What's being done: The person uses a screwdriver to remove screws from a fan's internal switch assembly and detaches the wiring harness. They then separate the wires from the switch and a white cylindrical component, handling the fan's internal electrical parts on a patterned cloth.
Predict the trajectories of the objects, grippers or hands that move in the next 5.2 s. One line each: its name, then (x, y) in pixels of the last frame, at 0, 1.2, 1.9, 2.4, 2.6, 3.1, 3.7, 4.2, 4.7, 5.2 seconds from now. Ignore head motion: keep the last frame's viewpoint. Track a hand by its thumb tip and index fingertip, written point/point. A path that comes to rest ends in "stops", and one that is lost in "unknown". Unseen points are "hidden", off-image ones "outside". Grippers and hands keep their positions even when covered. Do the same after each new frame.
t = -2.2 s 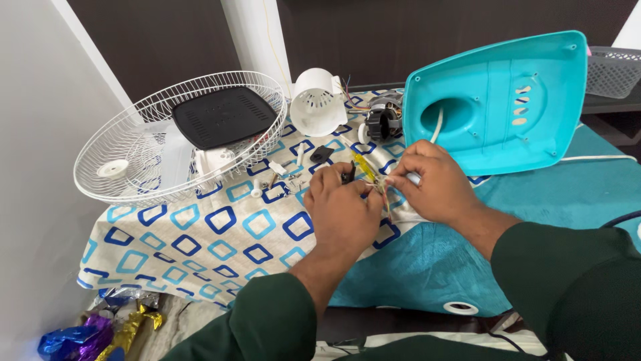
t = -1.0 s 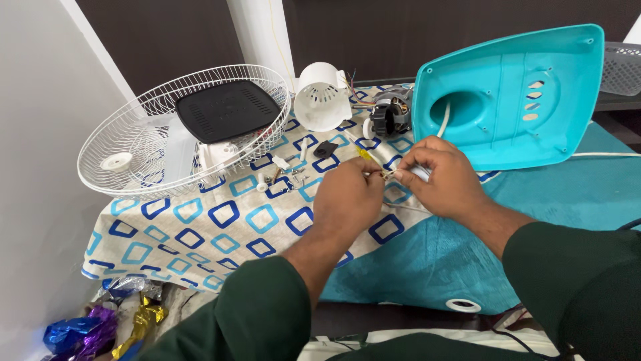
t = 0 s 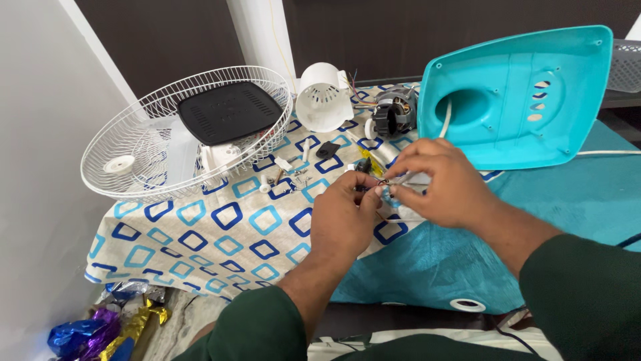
white-sleeved wiring harness: (386, 187) (396, 193) (409, 193) (412, 185) (410, 185) (403, 187) (402, 189) (405, 189) (398, 187) (398, 186)
left hand: (380, 188)/(377, 189) (361, 208)/(365, 203) (384, 207)/(394, 219) (406, 195)/(409, 198) (406, 193)/(407, 196) (404, 195)/(400, 201) (400, 193)/(405, 205) (404, 191)/(401, 206) (389, 190)/(384, 196) (394, 194)/(389, 194)
right hand: (394, 194)/(393, 178) (429, 179)/(429, 173) (425, 185)/(417, 200) (424, 184)/(423, 191) (415, 183)/(421, 181) (411, 184)/(409, 176) (405, 188)/(405, 181) (401, 198)/(393, 181) (411, 189)/(402, 184) (402, 191)/(404, 192)

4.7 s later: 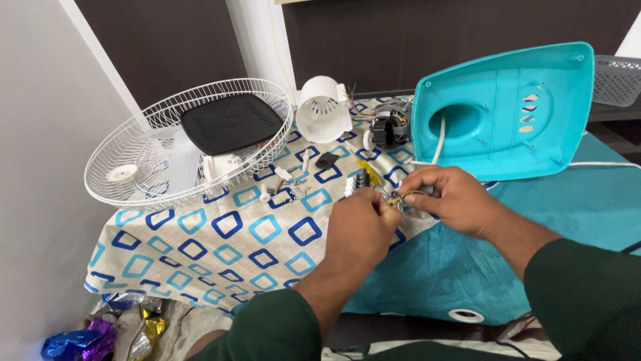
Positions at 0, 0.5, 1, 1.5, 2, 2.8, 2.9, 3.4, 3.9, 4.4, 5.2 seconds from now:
left hand: (387, 203)/(383, 209) (392, 207)/(388, 208) (385, 199)/(394, 206) (396, 209)/(400, 219) (386, 204)/(394, 220) (396, 209)/(389, 221) (389, 210)/(383, 217) (400, 213)/(391, 200) (392, 198)/(393, 207) (392, 211)/(393, 220) (399, 216)/(393, 227)
right hand: (409, 202)/(400, 197) (400, 205)/(403, 205) (402, 199)/(405, 206) (403, 207)/(404, 207) (404, 208)/(406, 210) (404, 210)/(406, 210) (401, 209)/(404, 210) (404, 199)/(404, 202) (402, 202)/(402, 206) stops

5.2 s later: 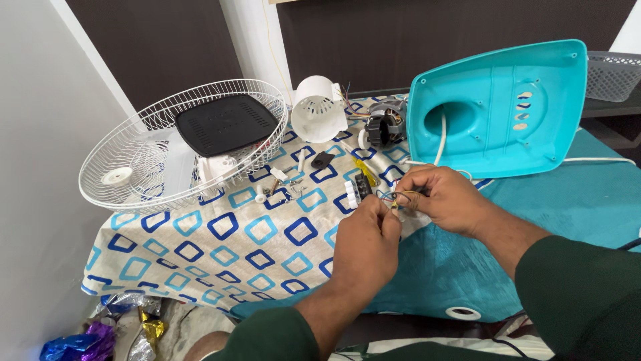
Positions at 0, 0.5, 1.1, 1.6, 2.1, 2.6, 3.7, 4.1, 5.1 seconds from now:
black switch assembly with white buttons: (359, 190) (359, 190) (375, 202) (375, 201) (375, 208) stops
left hand: (394, 212)/(388, 223) (383, 220)/(374, 201) (402, 205)/(395, 203) (382, 177)/(384, 181) (388, 192)/(389, 179) (390, 195)/(390, 190) (382, 189)/(390, 184) (385, 191)/(389, 176) (387, 192)/(383, 170)
right hand: (397, 201)/(398, 205) (406, 200)/(398, 194) (405, 188)/(399, 185) (406, 194)/(403, 184) (394, 176)/(389, 174) (399, 183)/(401, 181) (394, 186)/(396, 189) (394, 187)/(396, 190) (392, 187)/(395, 183)

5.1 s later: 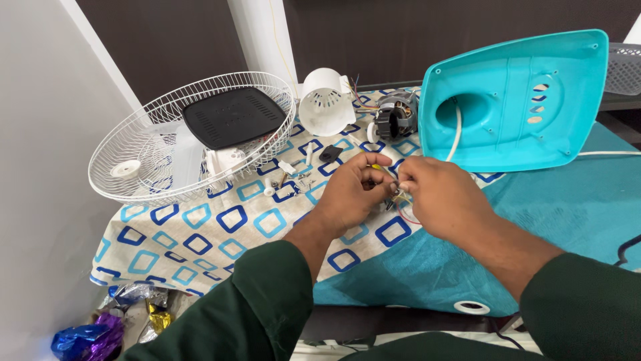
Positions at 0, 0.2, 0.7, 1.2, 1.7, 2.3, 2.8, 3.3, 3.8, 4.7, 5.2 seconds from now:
black switch assembly with white buttons: (389, 204) (394, 207) (387, 206) (390, 210) (387, 211) (385, 209) (386, 206) (385, 209) (384, 205) (379, 199) (376, 195)
left hand: (396, 187)/(392, 165) (401, 191)/(395, 174) (391, 193)/(387, 167) (390, 194)/(381, 174) (388, 195)/(377, 178) (386, 188)/(385, 166) (388, 188)/(384, 166) (388, 191)/(386, 165) (383, 181)/(377, 165) (392, 169)/(396, 165) (372, 157)/(381, 170)
right hand: (401, 183)/(404, 179) (395, 190)/(397, 185) (402, 181)/(404, 187) (405, 199)/(399, 185) (395, 201)/(394, 192) (391, 197)/(397, 189) (398, 192)/(404, 189) (393, 195)/(392, 177) (391, 196)/(397, 193) (399, 182)/(402, 180) (402, 190)/(401, 169)

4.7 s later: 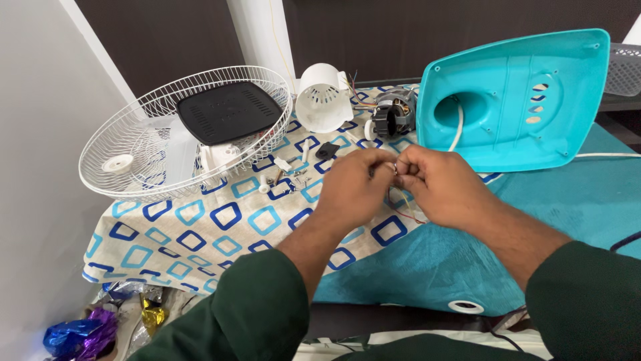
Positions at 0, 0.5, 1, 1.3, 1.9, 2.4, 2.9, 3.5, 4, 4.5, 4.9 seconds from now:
black switch assembly with white buttons: (375, 197) (372, 193) (364, 189) (364, 188) (364, 196) (350, 180) (355, 177) (355, 173) (343, 170) stops
white-sleeved wiring harness: (396, 191) (391, 186) (397, 190) (397, 193) (394, 206) (394, 205) (396, 205) (380, 200) (404, 208) (404, 203) (397, 201)
left hand: (389, 167)/(392, 163) (369, 154)/(378, 168) (349, 159)/(338, 154) (347, 172)/(333, 163) (381, 221)/(376, 181) (346, 201)/(351, 178) (347, 199)/(348, 176) (354, 192)/(349, 175) (339, 184)/(335, 175) (388, 198)/(369, 180) (387, 210)/(384, 197)
right hand: (395, 180)/(399, 178) (398, 189)/(398, 167) (408, 188)/(409, 184) (407, 194)/(410, 185) (400, 208)/(395, 183) (398, 207)/(402, 197) (403, 206)/(406, 198) (369, 192)/(376, 187) (427, 165)/(425, 155) (437, 192)/(447, 180) (459, 168)/(456, 174)

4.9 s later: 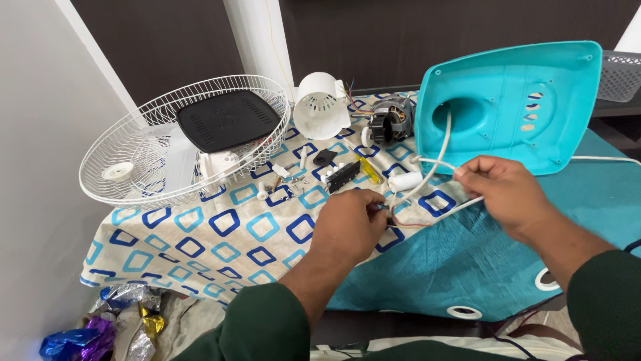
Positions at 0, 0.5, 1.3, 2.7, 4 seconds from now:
white-sleeved wiring harness: (397, 205) (391, 206) (412, 222) (376, 182) (376, 192)
turquoise plastic fan base: (508, 110) (508, 110) (508, 110) (527, 106) (518, 107)
left hand: (386, 213)/(384, 201) (379, 194)/(375, 202) (400, 201)/(414, 240) (314, 165)/(326, 174) (288, 165)/(300, 174)
right hand: (458, 172)/(455, 178) (442, 199)/(434, 197) (405, 195)/(376, 199) (442, 149)/(452, 156) (462, 168)/(463, 159)

